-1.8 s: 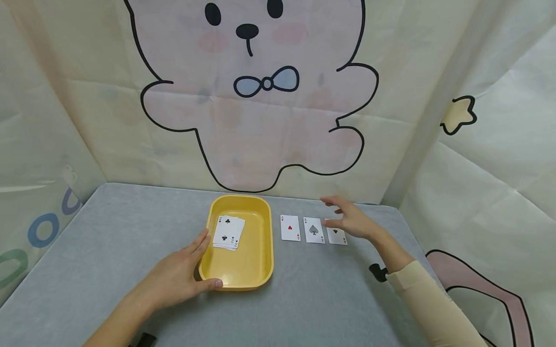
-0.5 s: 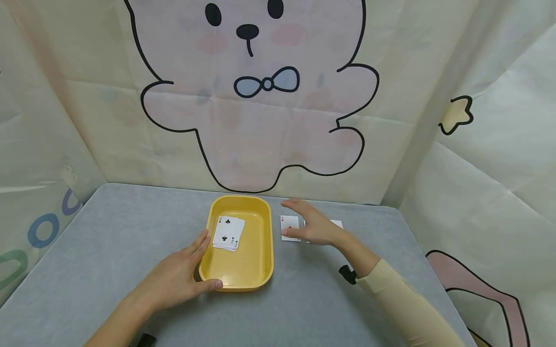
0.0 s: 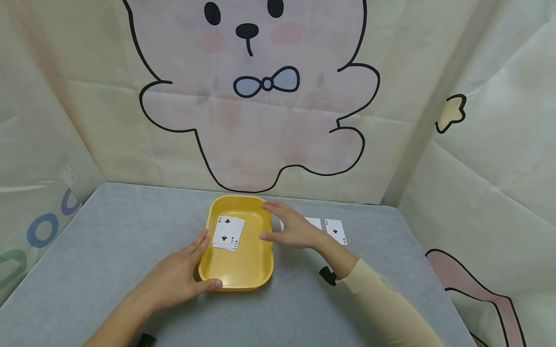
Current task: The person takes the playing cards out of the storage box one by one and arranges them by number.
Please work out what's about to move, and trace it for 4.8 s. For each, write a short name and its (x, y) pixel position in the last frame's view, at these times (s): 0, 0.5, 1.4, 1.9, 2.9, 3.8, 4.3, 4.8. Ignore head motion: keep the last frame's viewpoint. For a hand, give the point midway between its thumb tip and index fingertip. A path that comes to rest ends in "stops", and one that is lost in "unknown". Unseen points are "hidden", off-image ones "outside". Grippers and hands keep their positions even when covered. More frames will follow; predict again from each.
two of clubs playing card: (226, 229) (226, 229) (226, 229) (225, 230) (225, 232) (231, 225) (247, 223) (265, 227)
right hand: (263, 222) (245, 223) (225, 231) (227, 235) (227, 235) (231, 228) (247, 225) (265, 230)

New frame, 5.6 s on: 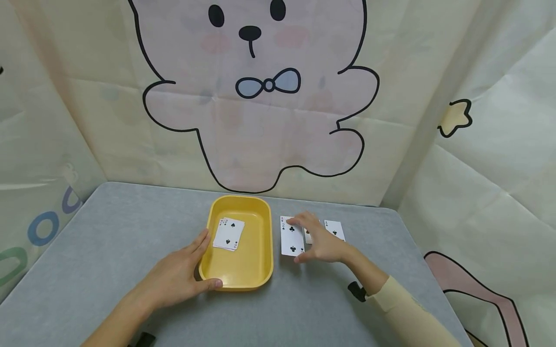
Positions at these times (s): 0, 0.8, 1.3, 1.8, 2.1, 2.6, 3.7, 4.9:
two of clubs playing card: (293, 237) (298, 265) (298, 266) (298, 265) (296, 253) stops
right hand: (293, 242) (296, 265) (295, 267) (295, 266) (300, 254) (295, 230) (248, 216) (229, 233)

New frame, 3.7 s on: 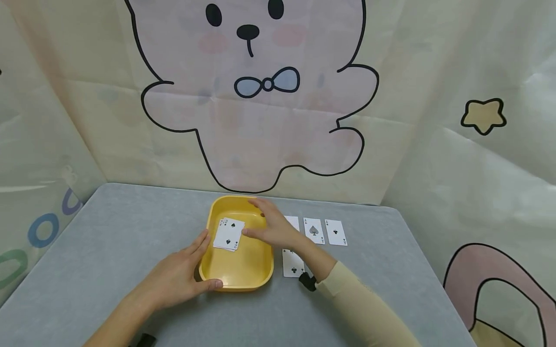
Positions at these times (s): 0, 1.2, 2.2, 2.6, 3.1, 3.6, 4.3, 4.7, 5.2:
two of spades playing card: (230, 233) (230, 232) (230, 234) (229, 233) (230, 229) (233, 223) (244, 220) (253, 222) (265, 226)
right hand: (248, 216) (229, 233) (229, 237) (229, 236) (230, 230) (232, 225) (243, 221) (251, 223) (263, 227)

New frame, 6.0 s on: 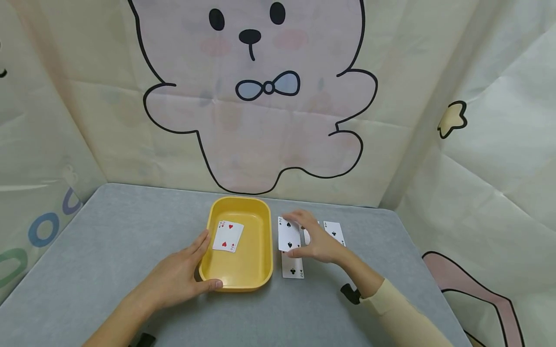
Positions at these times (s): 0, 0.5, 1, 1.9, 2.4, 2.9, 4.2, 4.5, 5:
two of spades playing card: (289, 234) (302, 241) (311, 246) (319, 260) stops
right hand: (287, 236) (301, 241) (311, 248) (319, 262) (318, 265) (318, 266) (303, 238) (290, 233) (271, 226)

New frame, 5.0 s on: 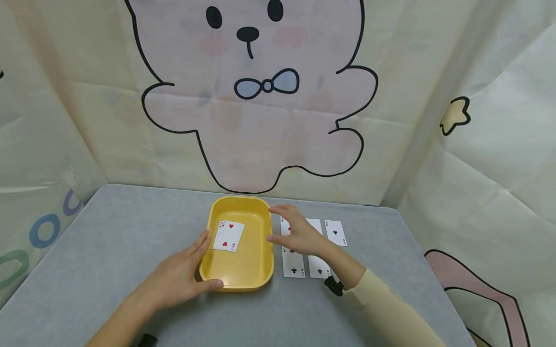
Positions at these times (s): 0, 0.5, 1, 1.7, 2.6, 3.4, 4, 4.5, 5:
right hand: (271, 225) (255, 224) (237, 220) (225, 220) (225, 237) (224, 237) (224, 239) (225, 236) (225, 233)

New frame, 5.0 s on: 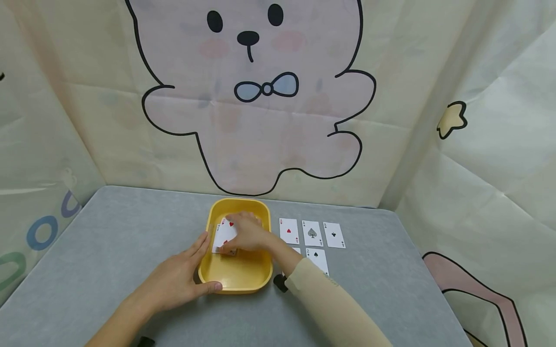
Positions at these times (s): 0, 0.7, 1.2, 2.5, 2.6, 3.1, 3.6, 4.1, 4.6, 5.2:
two of hearts playing card: (227, 232) (234, 227) (244, 228) (282, 228) (285, 229) (302, 233) (318, 240) (332, 248) (340, 258) (341, 265)
right hand: (224, 235) (231, 229) (241, 230) (278, 230) (281, 231) (299, 236) (316, 242) (331, 250) (339, 260) (340, 268)

